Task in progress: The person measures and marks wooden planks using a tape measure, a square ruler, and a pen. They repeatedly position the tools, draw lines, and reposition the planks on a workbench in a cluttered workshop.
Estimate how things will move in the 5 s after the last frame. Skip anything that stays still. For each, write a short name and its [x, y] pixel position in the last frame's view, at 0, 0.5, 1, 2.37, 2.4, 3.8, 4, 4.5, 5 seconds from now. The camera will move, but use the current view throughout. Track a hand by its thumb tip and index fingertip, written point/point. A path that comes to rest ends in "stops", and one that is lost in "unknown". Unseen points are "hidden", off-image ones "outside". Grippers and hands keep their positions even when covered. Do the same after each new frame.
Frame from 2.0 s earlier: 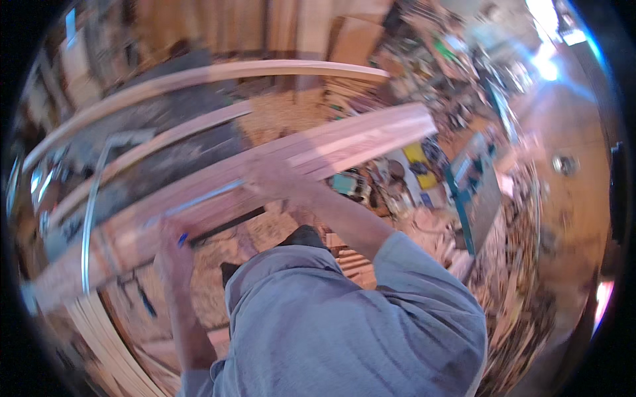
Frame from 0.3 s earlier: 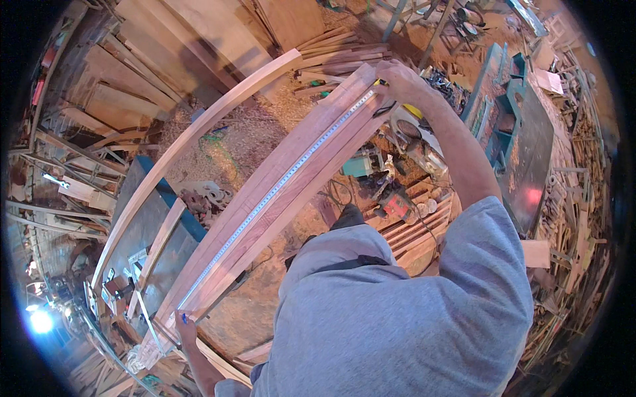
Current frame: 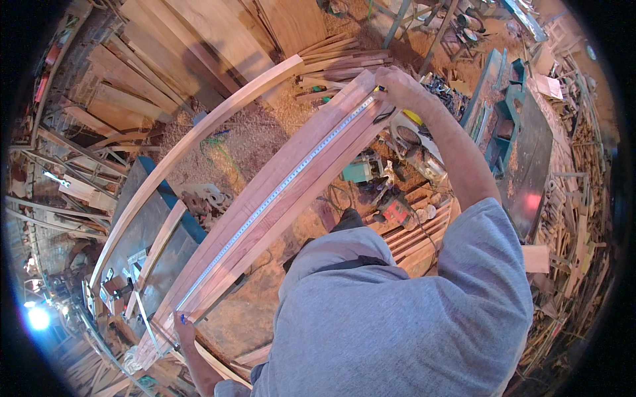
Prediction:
yellow tape measure: [379, 92] [372, 93] [231, 260] hidden hidden [186, 307] stops
blue pen: [183, 319] [187, 310] [196, 314] [151, 339] [152, 339] [145, 184] [152, 175] [145, 202] [154, 206]
long curved wooden plank: [179, 150] [179, 150] [179, 150] [179, 150] [179, 150] [179, 150] [170, 171] [179, 188] [180, 191]
left hand: [184, 321]/[172, 308] [189, 310]/[176, 304] [197, 314]/[184, 306] [136, 331]/[127, 304] [136, 330]/[127, 303] [177, 313]/[167, 308] stops
right hand: [379, 98]/[378, 87] [393, 85]/[388, 70] [233, 261]/[234, 252] [152, 339]/[146, 337] [152, 338]/[147, 337] [137, 187]/[137, 182] [145, 179]/[148, 174] [135, 202]/[142, 196] [150, 210]/[149, 206]

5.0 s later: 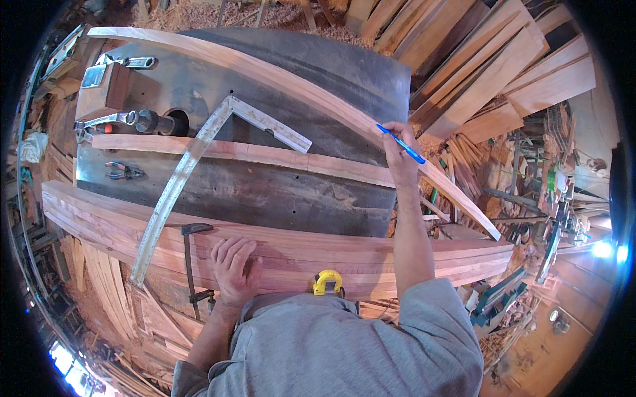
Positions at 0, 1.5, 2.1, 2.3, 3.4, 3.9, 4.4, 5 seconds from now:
blue pen: [401, 144] [384, 150] [387, 117] [379, 114] [381, 113] [378, 115] [388, 123] [401, 138]
long curved wooden plank: [313, 94] [308, 87] [307, 88] [297, 86] stops
right hand: [385, 133]/[387, 128] [378, 137]/[384, 134] [373, 102]/[366, 105] [359, 102]/[362, 100] [357, 102]/[359, 103] [358, 102]/[360, 104] [368, 109]/[371, 108] [378, 120]/[381, 119]

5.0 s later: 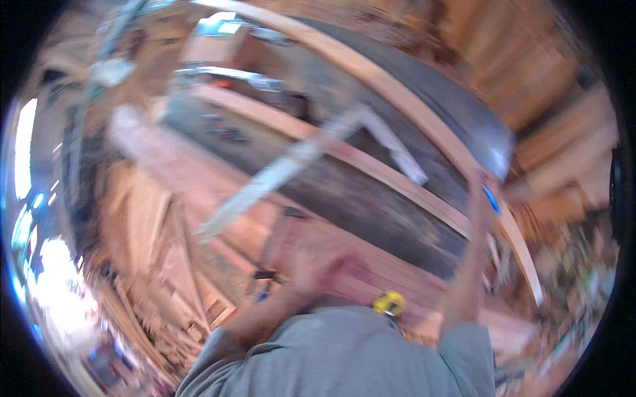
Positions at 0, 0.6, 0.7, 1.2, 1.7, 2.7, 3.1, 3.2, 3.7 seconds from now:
blue pen: [491, 198] [454, 268] [447, 271] [432, 283] [439, 273] [391, 239] [394, 238] [397, 237] [424, 252]
smartphone: [219, 27] [219, 27] [211, 24] [220, 25] [302, 108] [360, 209] [358, 212] [359, 215] [355, 224]
left hand: [343, 267]/[350, 252] [216, 22]/[212, 28] [224, 16]/[216, 25] [215, 23]/[218, 24] [292, 152]/[296, 138] [353, 253]/[357, 232] [349, 252]/[355, 231] [347, 256]/[357, 235] [320, 217]/[328, 204]
right hand: [479, 175]/[480, 174] [445, 249]/[448, 241] [440, 252]/[445, 243] [444, 261]/[442, 270] [447, 249]/[445, 251] [365, 244]/[377, 217] [369, 237]/[375, 218] [373, 232]/[378, 216] [388, 248]/[391, 236]

